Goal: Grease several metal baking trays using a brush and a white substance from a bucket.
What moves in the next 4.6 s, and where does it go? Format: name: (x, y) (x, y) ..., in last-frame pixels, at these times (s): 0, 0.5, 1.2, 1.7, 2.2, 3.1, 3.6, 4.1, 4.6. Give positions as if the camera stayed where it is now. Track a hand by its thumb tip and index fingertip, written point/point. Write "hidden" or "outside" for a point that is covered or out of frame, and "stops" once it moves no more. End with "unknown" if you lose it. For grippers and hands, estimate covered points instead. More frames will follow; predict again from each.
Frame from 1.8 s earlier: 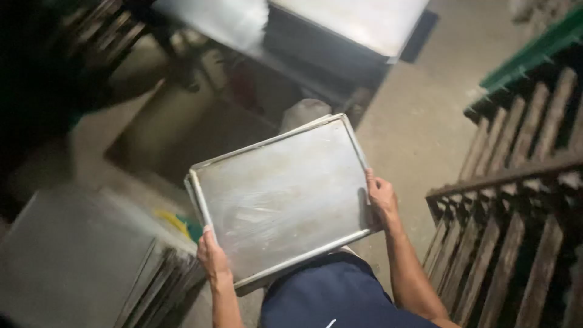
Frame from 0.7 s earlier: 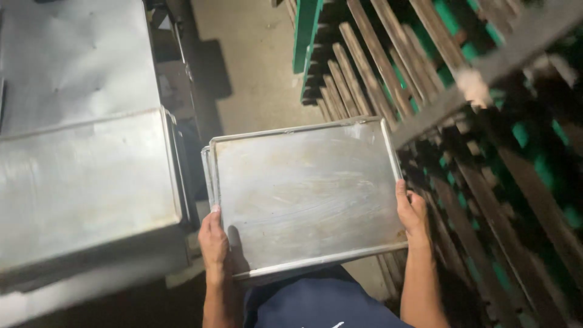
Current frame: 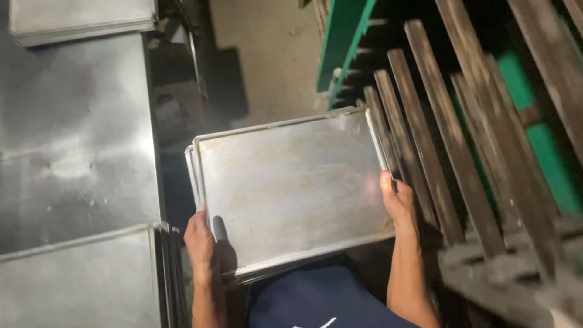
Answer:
stack of metal baking trays: (291, 194) (277, 215) (210, 327) outside outside (204, 240) (143, 182) (65, 171) (58, 176)
metal baking tray: (293, 190) (280, 211) (209, 323) outside outside (204, 236) (142, 177) (64, 167) (58, 172)
left hand: (199, 208)/(206, 207) (182, 235)/(192, 232) outside outside outside (96, 256)/(100, 247) (48, 194)/(46, 193) (50, 229)/(35, 242) (55, 236)/(38, 245)
right hand: (384, 174)/(385, 191) (377, 194)/(378, 213) (334, 297)/(337, 315) (314, 323)/outside (293, 322)/outside (321, 240)/(324, 246) (236, 194)/(239, 199) (131, 213)/(139, 208) (285, 170)/(285, 167)

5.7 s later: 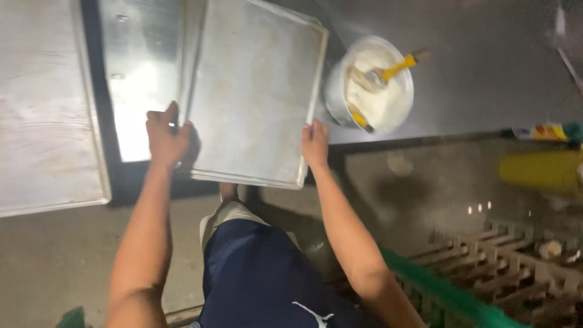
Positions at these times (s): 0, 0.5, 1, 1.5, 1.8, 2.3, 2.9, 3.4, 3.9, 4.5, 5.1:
stack of metal baking trays: (253, 91) (244, 89) (238, 86) (242, 76) (247, 104) stops
metal baking tray: (256, 89) (246, 86) (240, 84) (243, 74) (248, 102) stops
yellow-handled brush: (359, 119) (359, 119) (359, 119) (359, 119) (359, 119) (366, 129) (383, 105) (367, 144) (283, 183) (281, 163) (317, 161)
left hand: (188, 124)/(173, 103) (185, 130)/(175, 109) (189, 133)/(173, 113) (193, 129)/(178, 114) (192, 130)/(180, 119) (179, 134)/(165, 125) (177, 140)/(165, 129) (189, 141)/(179, 128) (193, 135)/(185, 120) (191, 150)/(176, 128) (185, 132)/(170, 92)
right hand: (305, 126)/(310, 119) (304, 105)/(312, 98) (301, 95)/(307, 85) (320, 138)/(317, 131) (331, 143)/(326, 137) (370, 132)/(378, 117) (387, 100)/(388, 104) (379, 138)/(365, 138) (278, 176)/(269, 181) (284, 154)/(276, 158) (318, 150)/(315, 147)

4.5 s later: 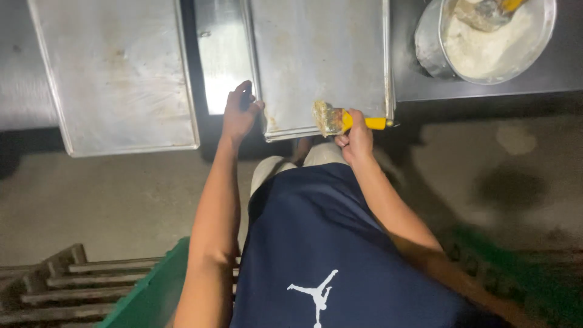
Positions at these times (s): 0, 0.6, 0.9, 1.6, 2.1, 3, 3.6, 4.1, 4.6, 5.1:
yellow-handled brush: (350, 120) (391, 117) (363, 123) (311, 103) (382, 68) (265, 57) (384, 20) (329, 10) (244, 20) outside
left hand: (260, 104)/(247, 82) (255, 85)/(241, 44) (257, 86)/(239, 41) (255, 84)/(238, 40) (256, 83)/(243, 39) (251, 88)/(239, 46) (255, 85)/(241, 46) (256, 81)/(241, 42) (252, 83)/(239, 49) (253, 80)/(238, 43)
right hand: (353, 109)/(344, 113) (393, 102)/(390, 98) (357, 108)/(357, 103) (302, 87)/(300, 85) (383, 49)/(381, 48) (258, 43)/(259, 42) outside outside (236, 8)/(241, 3) outside

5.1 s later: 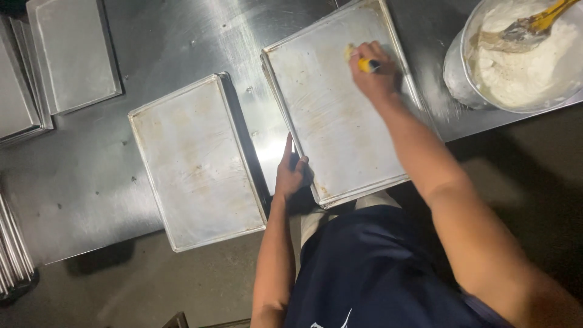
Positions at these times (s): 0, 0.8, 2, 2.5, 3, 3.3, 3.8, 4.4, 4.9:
metal baking tray: (352, 102) (352, 102) (352, 102) (352, 102) (351, 100) (352, 108) (268, 158) (175, 177) (172, 172)
yellow-handled brush: (362, 62) (293, 80) (375, 4) (361, 16) (433, 118) (451, 110) (370, 145) (258, 184) (258, 188)
left hand: (305, 158)/(287, 132) (306, 159)/(288, 133) (306, 154)/(288, 131) (307, 154)/(289, 132) (302, 153)/(295, 150) (311, 155)/(304, 151) (227, 198)/(232, 198) (161, 211)/(149, 202) (181, 249)/(184, 251)
right hand: (356, 52)/(360, 55) (291, 68)/(294, 65) outside (350, 8)/(348, 17) (425, 104)/(415, 112) (445, 95)/(438, 99) (361, 133)/(355, 136) (249, 175)/(245, 180) (251, 177)/(248, 183)

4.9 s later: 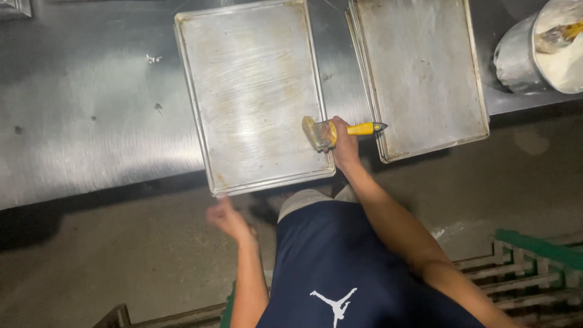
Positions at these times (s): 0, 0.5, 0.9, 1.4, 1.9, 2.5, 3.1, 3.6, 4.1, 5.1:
metal baking tray: (255, 96) (253, 91) (252, 78) (254, 78) (254, 89) stops
yellow-handled brush: (342, 131) (340, 123) (365, 127) (425, 111) outside outside (501, 135) (420, 151) (430, 130) (406, 100)
stack of metal baking trays: (255, 98) (254, 95) (250, 82) (249, 82) (253, 92) stops
left hand: (222, 197)/(215, 204) (250, 166)/(257, 158) (245, 151)/(253, 151) (254, 157)/(249, 163) (392, 122)/(378, 99) (376, 119)/(369, 88) (373, 117)/(367, 82) stops
right hand: (337, 118)/(328, 125) (336, 109)/(325, 116) (363, 114)/(350, 118) (424, 100)/(411, 103) outside outside (503, 122)/(496, 121) (419, 138)/(413, 139) (427, 117)/(422, 118) (403, 92)/(403, 91)

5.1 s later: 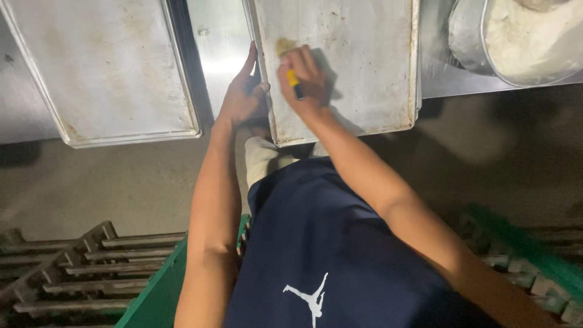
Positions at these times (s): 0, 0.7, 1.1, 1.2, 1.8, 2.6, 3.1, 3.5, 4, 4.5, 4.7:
metal baking tray: (336, 56) (336, 56) (336, 56) (336, 56) (336, 56) (336, 56) (336, 56) (336, 56) (335, 24) (334, 29) (334, 32)
yellow-handled brush: (291, 73) (358, 24) outside outside (257, 1) hidden hidden outside (433, 109) (434, 101) (443, 99)
left hand: (264, 86)/(251, 40) (264, 89)/(249, 41) (266, 87)/(251, 41) (266, 87)/(251, 41) (266, 87)/(251, 43) (266, 87)/(250, 43) (268, 88)/(254, 42) (268, 86)/(254, 41) (271, 122)/(266, 116) (273, 139)/(268, 136) (271, 132)/(269, 132)
right hand: (284, 61)/(286, 60) (357, 3)/(355, 7) outside outside outside unknown

